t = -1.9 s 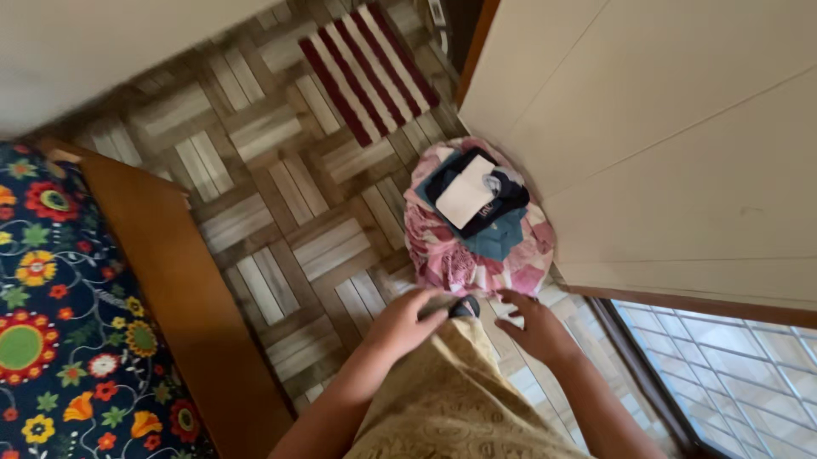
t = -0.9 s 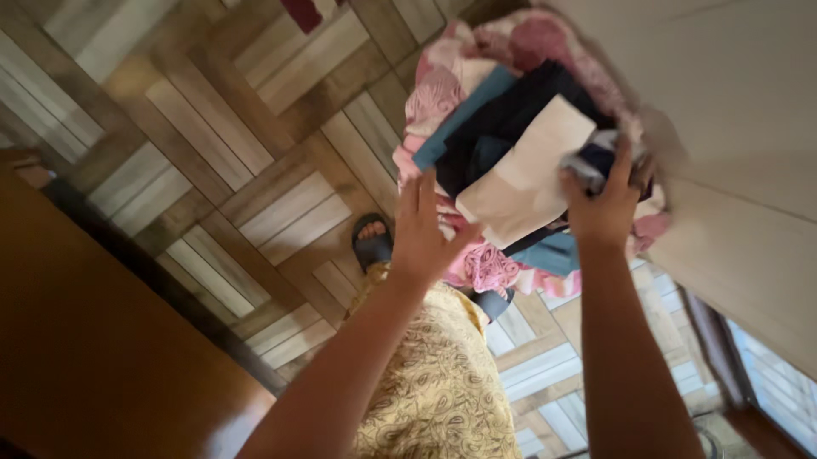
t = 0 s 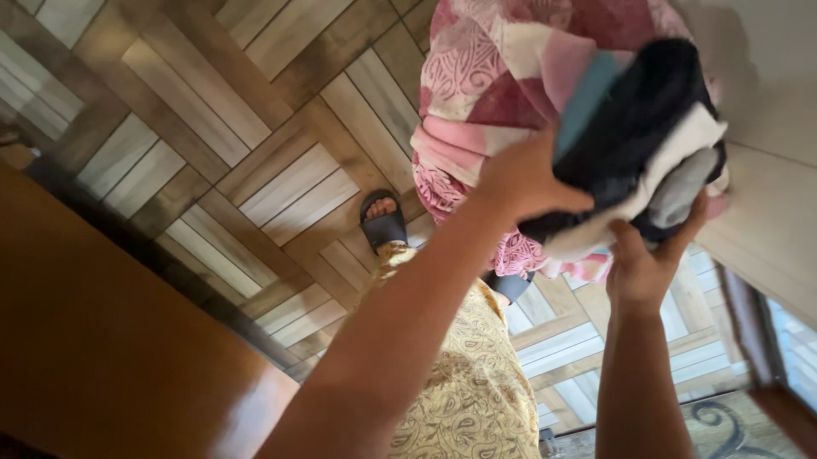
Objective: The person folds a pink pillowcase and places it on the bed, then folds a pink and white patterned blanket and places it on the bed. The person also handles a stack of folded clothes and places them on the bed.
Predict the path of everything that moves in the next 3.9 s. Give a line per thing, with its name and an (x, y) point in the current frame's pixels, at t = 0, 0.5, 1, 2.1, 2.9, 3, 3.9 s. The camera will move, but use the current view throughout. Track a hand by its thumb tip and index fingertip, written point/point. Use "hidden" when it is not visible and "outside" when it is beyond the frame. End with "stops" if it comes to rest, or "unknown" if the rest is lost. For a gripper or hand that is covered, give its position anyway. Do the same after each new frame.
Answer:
stack of folded clothes: (632, 147) (305, 333) outside outside outside outside outside
left hand: (582, 204)/(558, 132) (329, 432)/(261, 373) outside outside outside outside outside
right hand: (611, 226)/(702, 189) (416, 368)/(404, 281) outside outside outside outside outside

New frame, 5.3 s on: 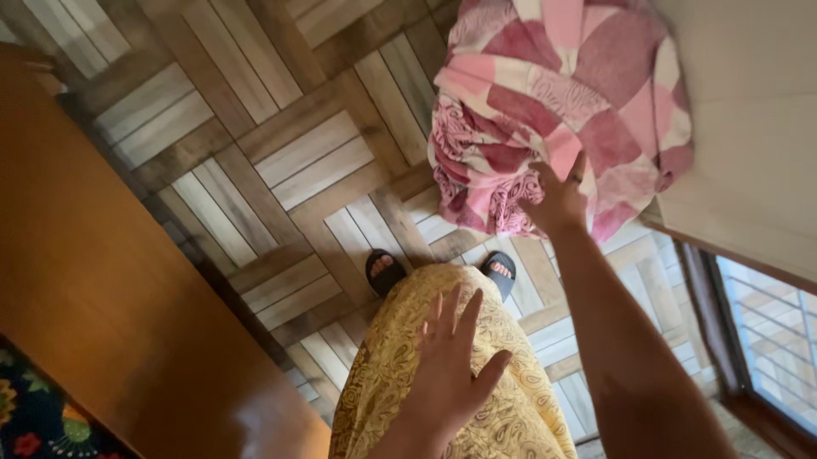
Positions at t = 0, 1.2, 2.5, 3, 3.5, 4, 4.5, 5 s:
pink and white patterned blanket: (562, 115) (776, 410) (218, 214) (522, 242) (372, 195) outside (338, 158) (301, 137)
left hand: (505, 359)/(472, 296) (509, 264)/(485, 150) outside (365, 224)/(312, 132) (172, 155)/(160, 125) unknown
right hand: (523, 214)/(539, 173) outside (539, 132)/(546, 129) unknown

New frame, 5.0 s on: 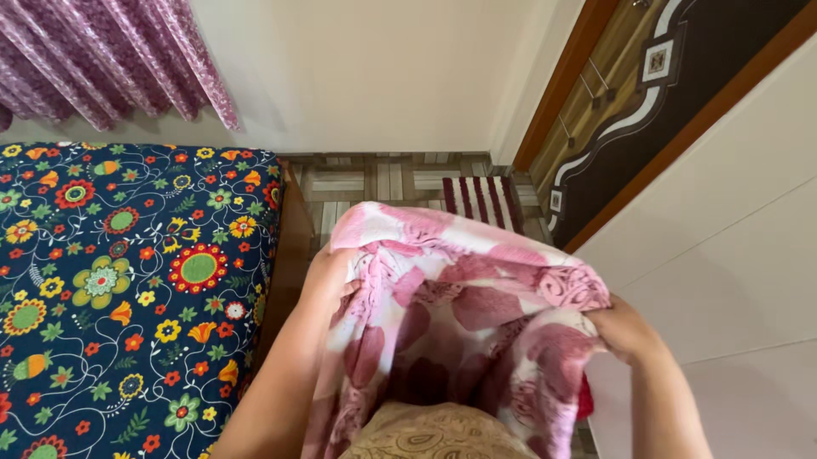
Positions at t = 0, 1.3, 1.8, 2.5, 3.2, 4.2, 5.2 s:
pink and white patterned blanket: (466, 306) (610, 310) (561, 259) (57, 81) (105, 290) stops
left hand: (357, 241)/(360, 237) (495, 280)/(495, 265) (518, 201)/(521, 191) outside (125, 445)/outside (251, 344)/(232, 345) (244, 270)/(215, 264)
right hand: (578, 302)/(574, 290) (668, 349)/(671, 327) (586, 294)/(586, 256) (104, 179)/(84, 158) (194, 256)/(196, 238) (334, 290)/(328, 285) (298, 248)/(284, 244)

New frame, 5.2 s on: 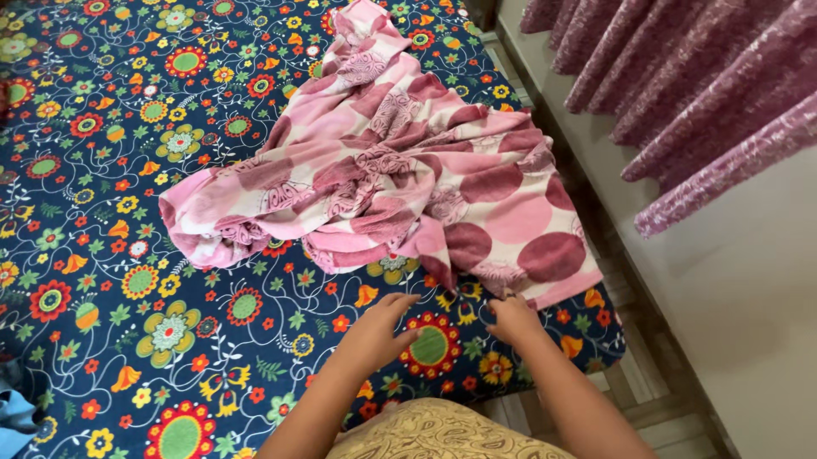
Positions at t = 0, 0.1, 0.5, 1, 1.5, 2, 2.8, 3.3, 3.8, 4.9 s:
pink and white patterned blanket: (389, 172) (389, 172) (397, 184) (380, 179) (369, 201) (326, 264) (318, 265) (308, 257) (314, 253) (334, 266)
left hand: (419, 335)/(418, 296) (426, 334)/(423, 297) (431, 331)/(423, 298) (432, 313)/(412, 281) (290, 267)/(299, 271) (134, 305)/(146, 307) (388, 332)/(372, 293) (327, 288)/(341, 298) (312, 332)/(311, 327) (244, 417)/(246, 404)
right hand: (489, 331)/(489, 308) (505, 335)/(500, 312) (507, 296)/(505, 285) (515, 249)/(512, 225) (538, 227)/(544, 234) (551, 226)/(553, 225) (455, 255)/(449, 252) (448, 267)/(445, 266) (460, 285)/(457, 276) (433, 318)/(430, 301)

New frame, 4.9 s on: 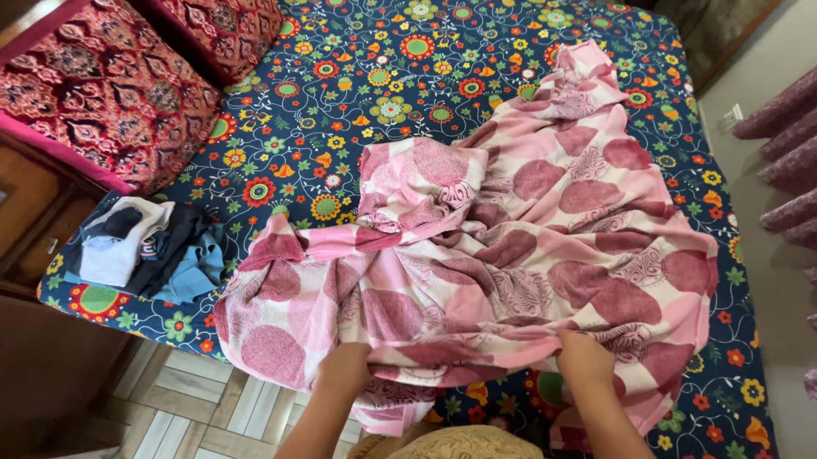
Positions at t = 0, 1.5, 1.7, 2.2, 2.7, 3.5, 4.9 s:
pink and white patterned blanket: (479, 261) (490, 245) (478, 247) (482, 303) (491, 335) (472, 277) (467, 286)
left hand: (368, 358)/(369, 348) (397, 355)/(385, 350) (369, 347)/(390, 354) (451, 349)/(417, 287) (462, 362)/(452, 343) (368, 358)/(350, 354) (354, 352)/(340, 337)
right hand: (560, 349)/(561, 331) (518, 269)/(518, 257) (537, 284)/(539, 267) (683, 429)/(711, 380) outside/(790, 442) (592, 195)/(585, 181) (561, 290)/(567, 270)

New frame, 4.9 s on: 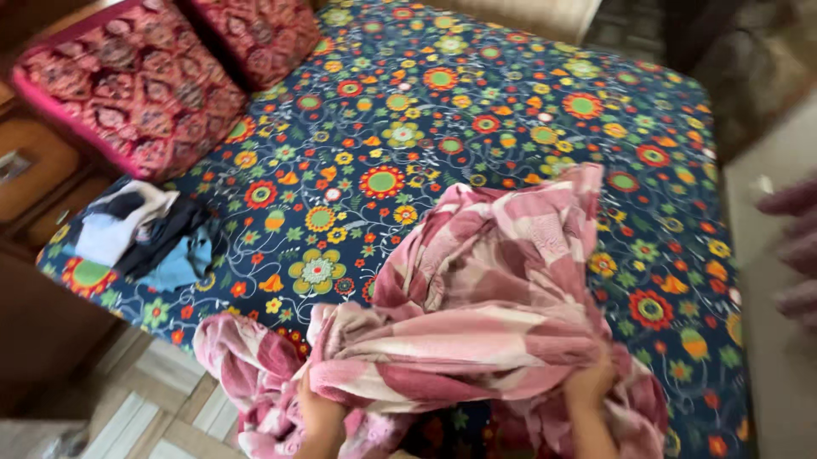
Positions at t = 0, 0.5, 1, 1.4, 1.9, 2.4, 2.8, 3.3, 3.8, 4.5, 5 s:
pink and white patterned blanket: (460, 325) (508, 430) (478, 404) (558, 258) (508, 234) (488, 235) (514, 240) (538, 235) (502, 278) (535, 289) (539, 332)
left hand: (337, 374)/(326, 357) (308, 359)/(302, 323) (325, 363)/(310, 324) (419, 123)/(416, 64) (490, 389)/(489, 357) (487, 413)/(482, 386) (468, 410)/(465, 386) (435, 441)/(439, 413) (501, 414)/(521, 437) outside outside
right hand: (552, 346)/(562, 327) (566, 397)/(588, 366) (647, 361)/(671, 321) (774, 185)/outside (576, 382)/(588, 364) (509, 419)/(538, 383) (605, 388)/(609, 364) outside outside outside/(560, 457) outside

